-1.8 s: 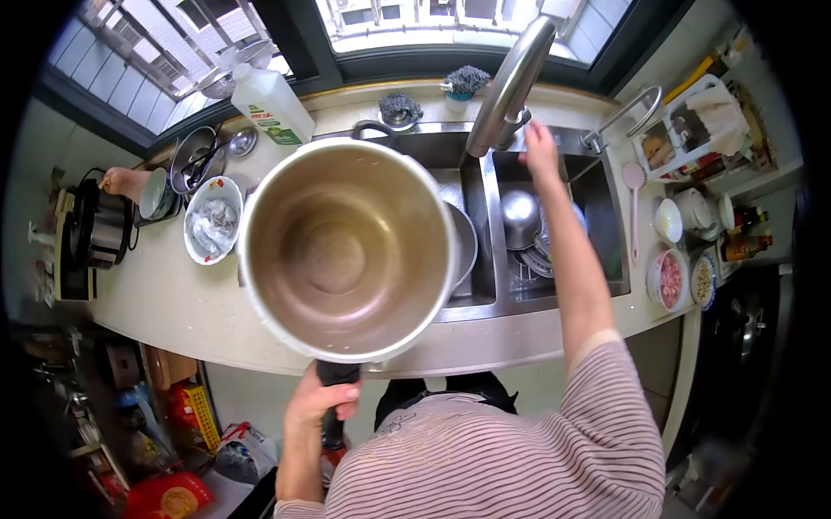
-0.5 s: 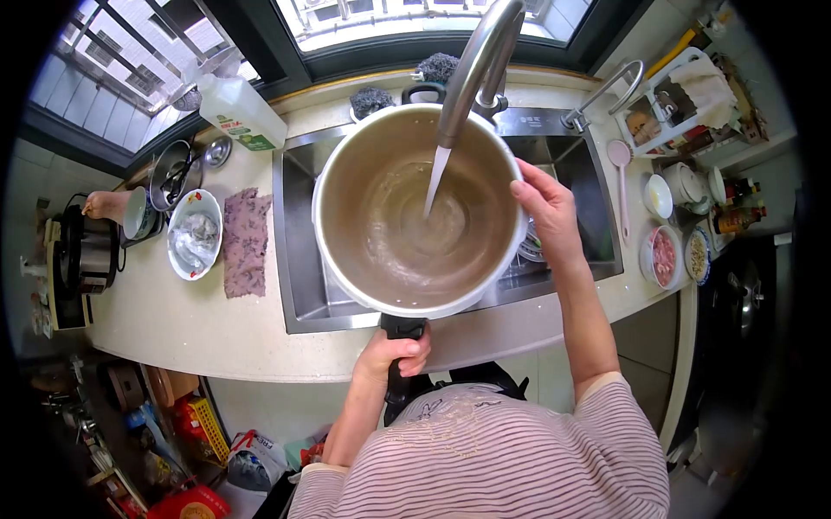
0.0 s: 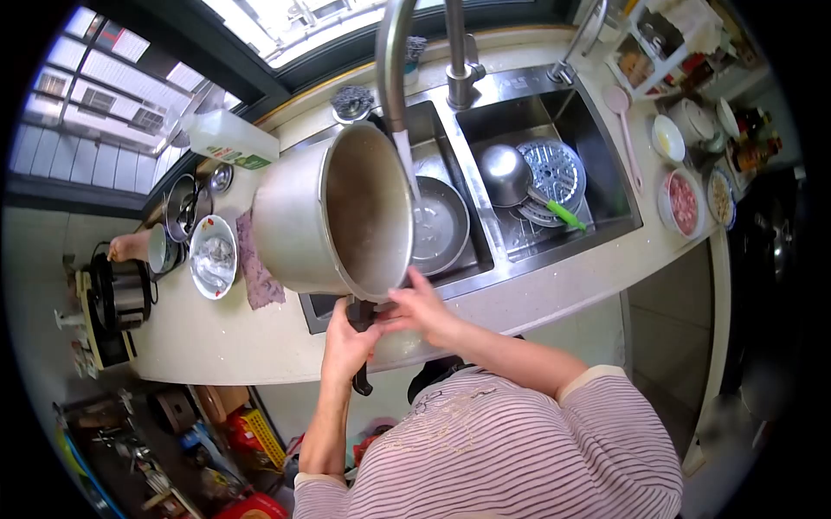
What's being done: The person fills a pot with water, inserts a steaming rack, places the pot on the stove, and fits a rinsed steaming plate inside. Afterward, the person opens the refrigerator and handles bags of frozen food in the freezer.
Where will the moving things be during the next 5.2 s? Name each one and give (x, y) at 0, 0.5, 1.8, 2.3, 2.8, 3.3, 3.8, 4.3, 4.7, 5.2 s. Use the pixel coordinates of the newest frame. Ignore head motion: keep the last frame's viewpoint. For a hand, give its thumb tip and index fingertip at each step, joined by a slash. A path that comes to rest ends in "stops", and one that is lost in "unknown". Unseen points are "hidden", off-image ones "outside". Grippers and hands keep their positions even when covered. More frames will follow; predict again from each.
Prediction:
pressure cooker pot with black handle: (335, 214) (314, 213) (358, 163) (389, 163) (397, 165) (388, 159) (399, 178) (394, 195) stops
stainless steel mixing bowl: (435, 226) (435, 226) hidden (340, 253) (338, 253) (445, 262) (569, 162) (551, 150) stops
round wire steaming rack: (522, 234) (522, 234) (522, 234) (522, 234) (522, 234) (522, 234) (522, 234) (522, 234) (522, 234) (524, 215)
left hand: (381, 327)/(365, 304) (364, 321)/(348, 297) (377, 295)/(360, 280) (396, 247)/(392, 251) (402, 256)/(403, 254) (380, 234)/(381, 235) (402, 276)/(397, 267) (407, 283)/(401, 277) (383, 257)/(385, 263) (381, 276)/(361, 268)
right hand: (395, 288)/(404, 266) (362, 292)/(351, 281) (368, 287)/(364, 273) (378, 291)/(379, 285) (389, 302)/(392, 299) (450, 309)/(457, 298) (572, 192)/(579, 191) (548, 191)/(555, 188) (563, 207)/(574, 180) (507, 233)/(509, 216)

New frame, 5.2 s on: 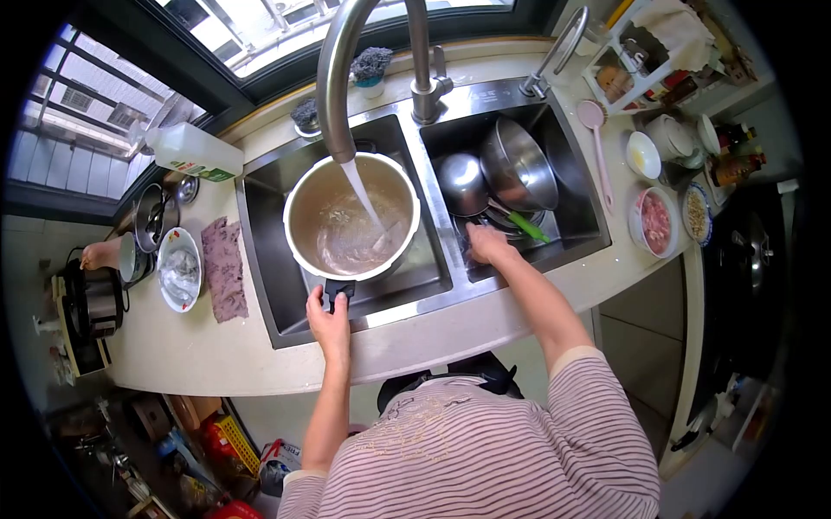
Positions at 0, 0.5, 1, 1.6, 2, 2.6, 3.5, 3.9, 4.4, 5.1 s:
round wire steaming rack: (488, 234) (486, 217) (352, 215) (351, 233) (351, 233) (338, 233) (356, 229) stops
left hand: (341, 296)/(320, 287) (341, 293)/(325, 286) (339, 295)/(323, 287) (338, 293)/(320, 285) (333, 290)/(316, 277) (334, 290)/(318, 277) (331, 288)/(315, 275) (331, 288)/(315, 275) (330, 288)/(313, 275) (324, 274)/(301, 263)
right hand: (470, 251)/(473, 233) (505, 218)/(494, 214) (374, 205)/(371, 196) (383, 263)/(386, 256) (380, 268)/(392, 263) (358, 229)/(349, 223) (375, 276)/(385, 264) stops

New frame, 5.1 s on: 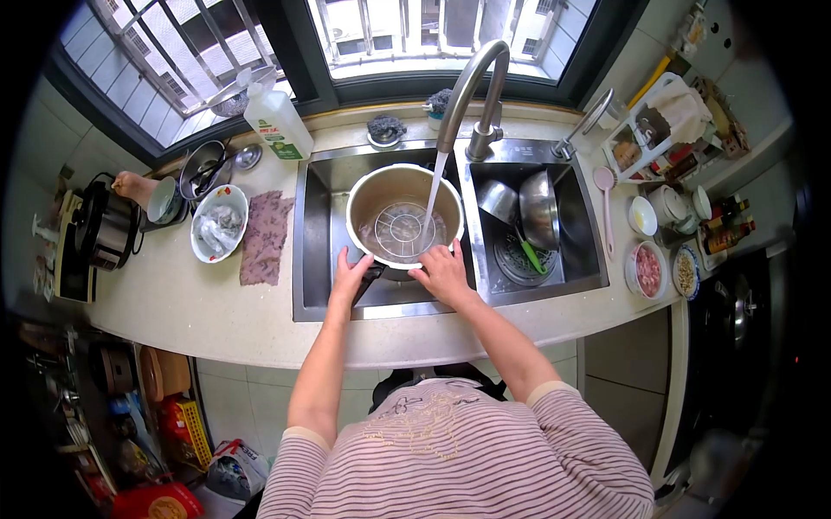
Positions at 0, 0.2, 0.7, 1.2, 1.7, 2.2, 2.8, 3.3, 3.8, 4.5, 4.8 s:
pressure cooker pot with black handle: (404, 218) (403, 216) (401, 221) (404, 227) (400, 228) (489, 294) (634, 447) (689, 468) (724, 444) (724, 432) (723, 432)
left hand: (372, 256)/(346, 247) (373, 243)/(353, 246) (373, 250)/(371, 248) (375, 250)/(372, 248) (362, 260)/(358, 253) (413, 322)/(417, 297) (627, 450)/(628, 439) (696, 465)/(694, 458) (728, 442)/(728, 431) (730, 440)/(728, 423) (718, 422)/(715, 415)
right hand: (413, 273)/(423, 262) (411, 272)/(416, 261) (497, 115)/(504, 105) (491, 120)/(491, 114) (499, 122)/(502, 114) (566, 346)/(567, 341) (638, 489)/(634, 495) (680, 498)/(679, 507) (720, 470)/(720, 475) (727, 451)/(726, 451) (738, 455)/(739, 454)

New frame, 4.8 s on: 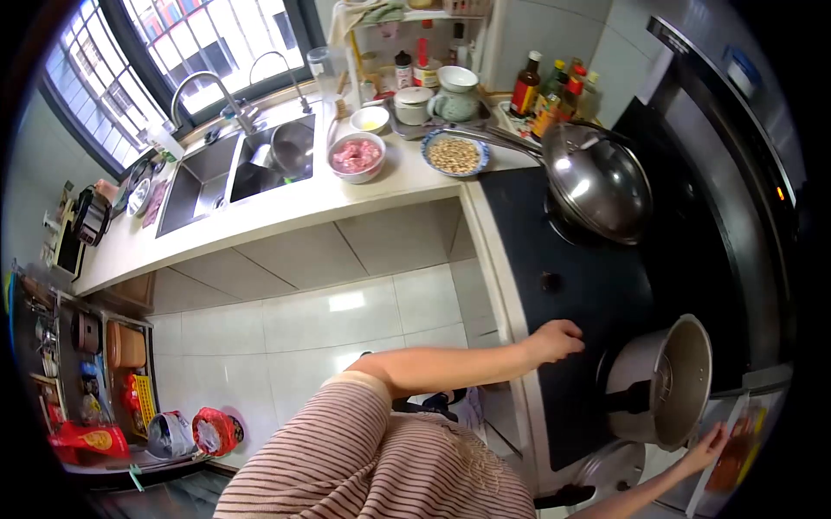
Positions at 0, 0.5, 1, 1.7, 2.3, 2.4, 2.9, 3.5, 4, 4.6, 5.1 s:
stainless steel mixing bowl: (292, 148) (292, 148) (292, 148) (284, 142) (276, 133) (275, 134) (271, 138) (247, 130) stops
steel ladle with green handle: (261, 156) (261, 156) (261, 156) (261, 156) (261, 156) (261, 156) (261, 156) (253, 149) (241, 118) (237, 112) (237, 112)
perforated steaming plate with embossed ridges: (291, 192) (291, 192) (291, 192) (289, 191) (279, 185) (275, 183) (214, 151) (195, 163) (199, 146) (270, 163) (280, 167)
perforated steaming plate with spokes and center hole: hidden hidden hidden hidden hidden hidden (212, 157) (194, 169) (200, 154) (273, 171) (284, 175)
left hand: (582, 346)/(580, 337) (310, 286)/(317, 284) (256, 246)/(262, 246) (270, 187)/(272, 196) (272, 176)/(272, 178) (264, 176)/(263, 178) (203, 162)/(202, 159) (182, 176)/(179, 174) (186, 163)/(183, 162) (257, 176)/(259, 177) (264, 180)/(267, 182)
right hand: (719, 426)/(722, 422) (387, 237)/(382, 229) (259, 185)/(260, 183) (277, 167)/(284, 165) (278, 163)/(285, 165) (279, 164)/(285, 166) (276, 181)/(279, 180) (244, 184)/(247, 184) (247, 171)/(248, 168) (298, 109)/(305, 102) (282, 126)/(282, 122)

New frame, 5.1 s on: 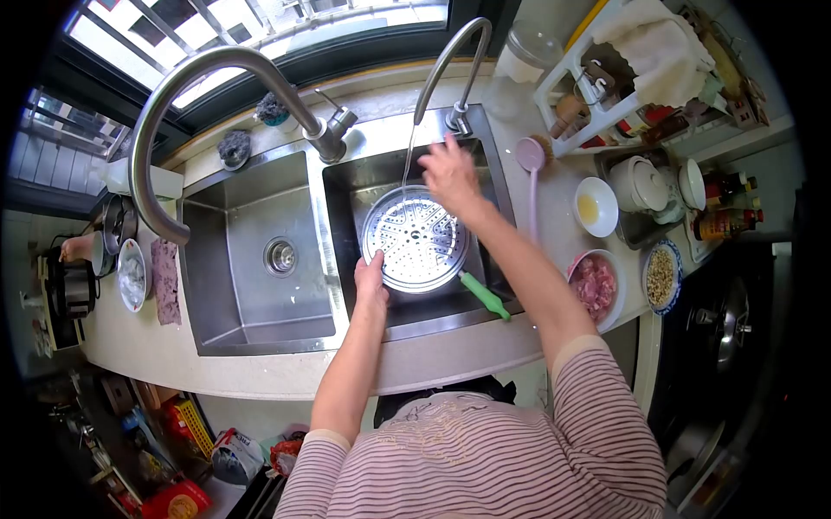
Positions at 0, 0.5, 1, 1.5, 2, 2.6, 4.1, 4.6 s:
perforated steaming plate with embossed ridges: (415, 236) (412, 235) (406, 232) (426, 240) (447, 254) stops
perforated steaming plate with spokes and center hole: (414, 241) (411, 240) (390, 227) (330, 197) (407, 206) (432, 216) (386, 251) (398, 281)
handle of small gooseneck tap: (457, 125) (457, 125) (457, 125) (457, 125) (457, 125) (457, 125) (474, 119) (496, 146)
left hand: (380, 251)/(379, 247) (371, 248)/(379, 238) (360, 231)/(362, 222) (289, 229)/(289, 220) (352, 218)/(356, 214) (435, 249)/(422, 222) (395, 250)/(395, 236) (404, 290)/(418, 271)
right hand: (431, 173)/(426, 162) (412, 243)/(418, 234) (406, 238)/(415, 235) (427, 226)/(433, 228) (468, 211)/(459, 206) (478, 197)/(476, 206) (465, 127)/(471, 122) (495, 328)/(497, 315)

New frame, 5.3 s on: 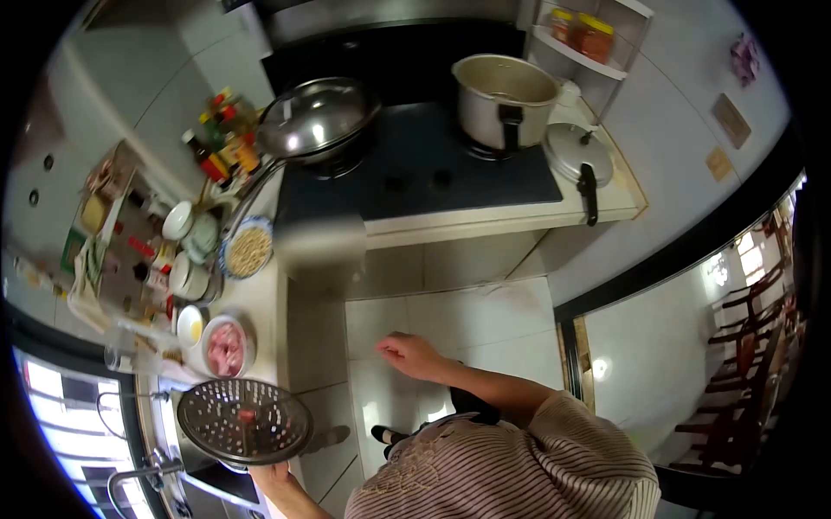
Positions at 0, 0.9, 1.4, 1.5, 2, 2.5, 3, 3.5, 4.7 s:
pressure cooker pot with black handle: (504, 101) (504, 101) (504, 101) (504, 101) (504, 101) (504, 101) (504, 101) (513, 97) (620, 125)
perforated steaming plate with spokes and center hole: (245, 419) (518, 59) (503, 109) (503, 112) (505, 111) (504, 98) (504, 98) (504, 98) hidden
left hand: (242, 425)/(241, 407) (527, 47)/(522, 65) (518, 111)/(504, 108) (515, 117)/(503, 112) (515, 114)/(505, 108) (617, 122)/(625, 121) (668, 236)/(667, 221) (521, 123)/(508, 131) (613, 137)/(602, 126)
right hand: (384, 353)/(381, 347) (568, 181)/(564, 176) (559, 167)/(556, 164) (558, 164)/(555, 161) (574, 175)/(571, 171) (609, 227)/(609, 217) (666, 344)/(665, 340) (639, 326)/(638, 324) (638, 358)/(636, 358)

